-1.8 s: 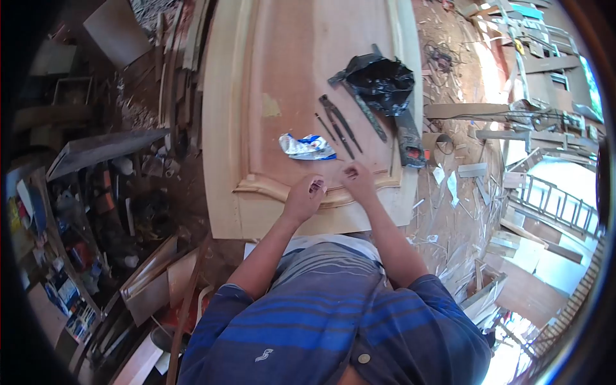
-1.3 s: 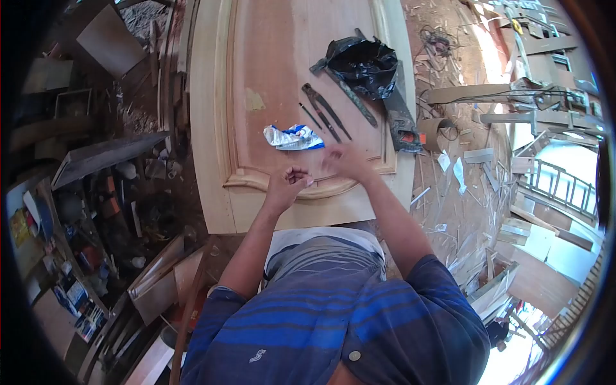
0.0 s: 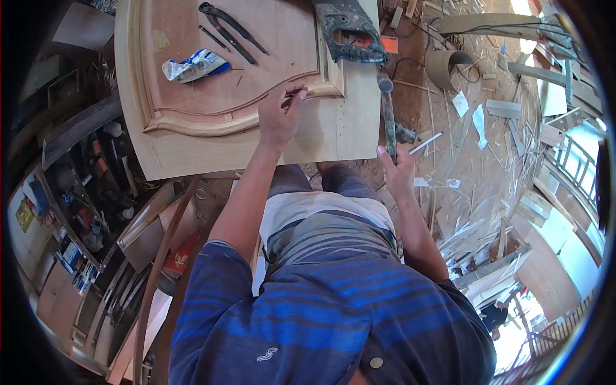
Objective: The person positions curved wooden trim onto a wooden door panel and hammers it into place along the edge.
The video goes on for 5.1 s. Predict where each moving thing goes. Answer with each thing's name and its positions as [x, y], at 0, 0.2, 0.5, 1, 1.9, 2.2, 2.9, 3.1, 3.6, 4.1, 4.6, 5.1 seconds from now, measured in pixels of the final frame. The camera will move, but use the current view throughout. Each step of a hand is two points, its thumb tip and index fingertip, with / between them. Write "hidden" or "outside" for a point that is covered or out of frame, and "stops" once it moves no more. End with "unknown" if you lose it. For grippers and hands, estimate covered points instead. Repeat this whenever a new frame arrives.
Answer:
hammer: [388, 114] [380, 109] [371, 105] [344, 110] [346, 120] [344, 119] [350, 76] [342, 71] [342, 78] [352, 107] [346, 113] [344, 113]
right hand: [378, 149]/[382, 158] [373, 144]/[378, 154] [367, 143]/[373, 150] [363, 141]/[370, 133] [361, 150]/[366, 133] [361, 148]/[364, 131] [349, 106]/[355, 99] [346, 103]/[352, 98] [347, 105]/[355, 100] [360, 134]/[369, 127] [356, 142]/[365, 136] [355, 140]/[365, 137]

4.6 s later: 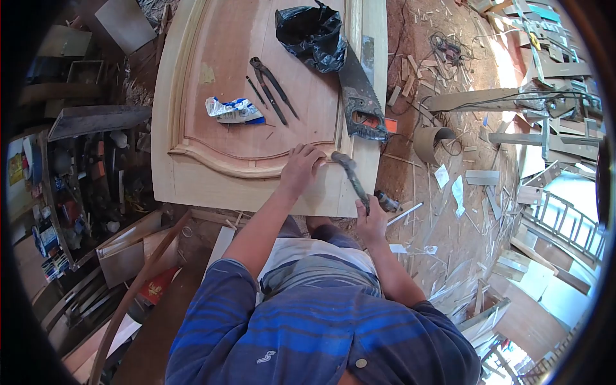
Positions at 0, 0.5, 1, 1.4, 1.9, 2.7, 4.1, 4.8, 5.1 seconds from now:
hammer: [352, 178] [349, 178] [360, 170] [368, 175] [360, 185] [354, 182] [349, 179] [355, 180] [345, 177]
right hand: [357, 202]/[364, 197] [355, 201]/[363, 199] [361, 189]/[366, 186] [364, 196]/[368, 194] [360, 204]/[366, 200] [353, 203]/[360, 198] [351, 201]/[358, 197] [353, 201]/[358, 198] [348, 202]/[355, 199]

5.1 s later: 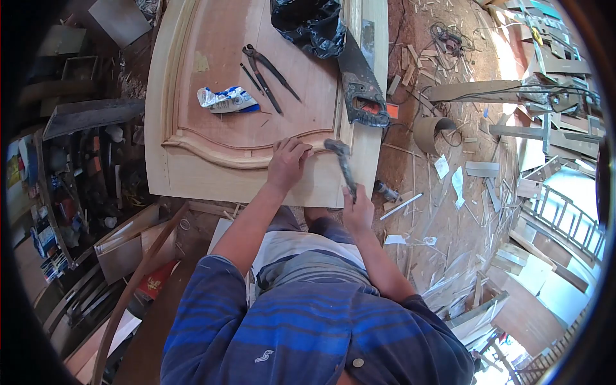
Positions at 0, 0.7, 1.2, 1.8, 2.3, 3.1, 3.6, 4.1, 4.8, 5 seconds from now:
hammer: [345, 167] [366, 178] [340, 162] [345, 166] [384, 172] [343, 168] [353, 168] [338, 167] [347, 132] [347, 132]
left hand: [309, 152]/[309, 149] [308, 153]/[308, 148] [307, 153]/[309, 147] [307, 153]/[309, 148] [343, 150]/[342, 145] [295, 159]/[295, 154] [281, 165]/[279, 159] [280, 163]/[279, 158] [278, 167]/[277, 159] [277, 167]/[277, 156]
right hand: [347, 192]/[354, 189] [353, 193]/[358, 191] [346, 187]/[354, 186] [348, 191]/[358, 188] [379, 195]/[384, 193] [348, 191]/[356, 186] [352, 190]/[360, 185] [340, 188]/[348, 184] [300, 134]/[298, 127] [263, 126]/[258, 121]

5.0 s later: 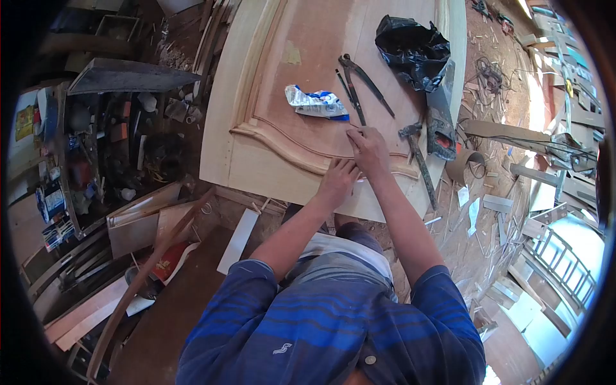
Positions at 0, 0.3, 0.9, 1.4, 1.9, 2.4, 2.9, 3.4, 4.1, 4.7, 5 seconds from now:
hammer: [420, 161] [420, 161] [420, 161] [420, 161] [420, 161] [418, 154] [406, 185] [384, 198] [379, 200] stops
left hand: [355, 181]/[359, 171] [353, 180]/[358, 170] [359, 180]/[362, 170] [360, 181]/[360, 174] [359, 191]/[365, 185] [352, 181]/[353, 177] [361, 179]/[361, 172] stops
right hand: [355, 140]/[351, 134] [353, 138]/[350, 129] [351, 134]/[353, 133] [379, 184]/[380, 178] [371, 187]/[377, 177] [424, 183]/[434, 175] [403, 212]/[410, 209] [387, 229]/[397, 216] [382, 230]/[391, 217] [383, 230]/[393, 217] [379, 229]/[388, 216]

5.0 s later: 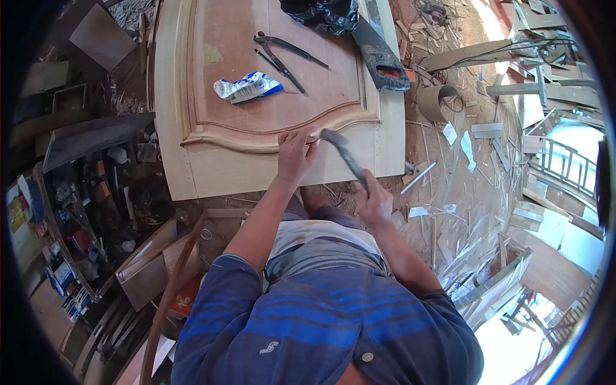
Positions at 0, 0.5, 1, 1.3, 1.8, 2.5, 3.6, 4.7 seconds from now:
hammer: [346, 158] [360, 155] [345, 155] [355, 156] [337, 156] [342, 154] [338, 157] [381, 151]
left hand: [315, 143]/[315, 129] [312, 145]/[311, 135] [310, 143]/[310, 137] [311, 145]/[310, 138] [313, 143]/[311, 137] [311, 143]/[310, 137] [311, 144]/[312, 138] [311, 147]/[306, 139]
right hand: [355, 185]/[359, 168] [367, 181]/[373, 167] [356, 182]/[361, 165] [362, 185]/[368, 166] [354, 184]/[359, 168] [354, 182]/[361, 166] [355, 184]/[360, 164] [381, 177]/[391, 161]

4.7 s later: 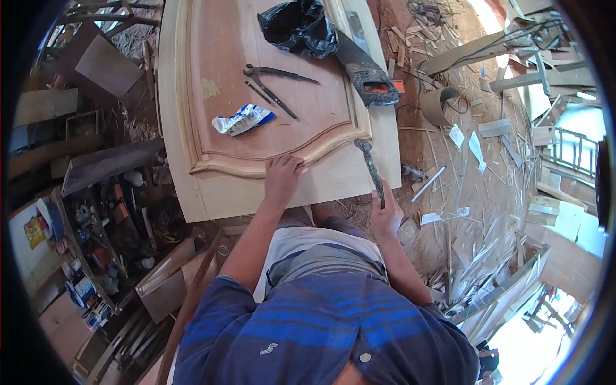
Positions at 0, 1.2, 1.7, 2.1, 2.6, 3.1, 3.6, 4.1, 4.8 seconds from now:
hammer: [372, 169] [355, 136] [353, 142] [311, 163] [285, 171] [288, 162] [275, 173] [270, 178] [263, 182]
small nail: [285, 124] [285, 124] [251, 156] [225, 182] [235, 174] [241, 174] [240, 175] stops
left hand: [305, 170]/[301, 163] [268, 156]/[266, 151] [284, 128]/[283, 122] [231, 181]/[230, 177] [240, 173]/[236, 168] [246, 175]/[242, 168] [246, 177]/[237, 167] stops
right hand: [374, 193]/[383, 177] [360, 160]/[367, 144] [358, 166]/[366, 151] [326, 184]/[327, 167] [302, 188]/[302, 172] [302, 183]/[305, 167] [291, 192]/[291, 174] [288, 196]/[285, 175] [288, 197]/[278, 178]

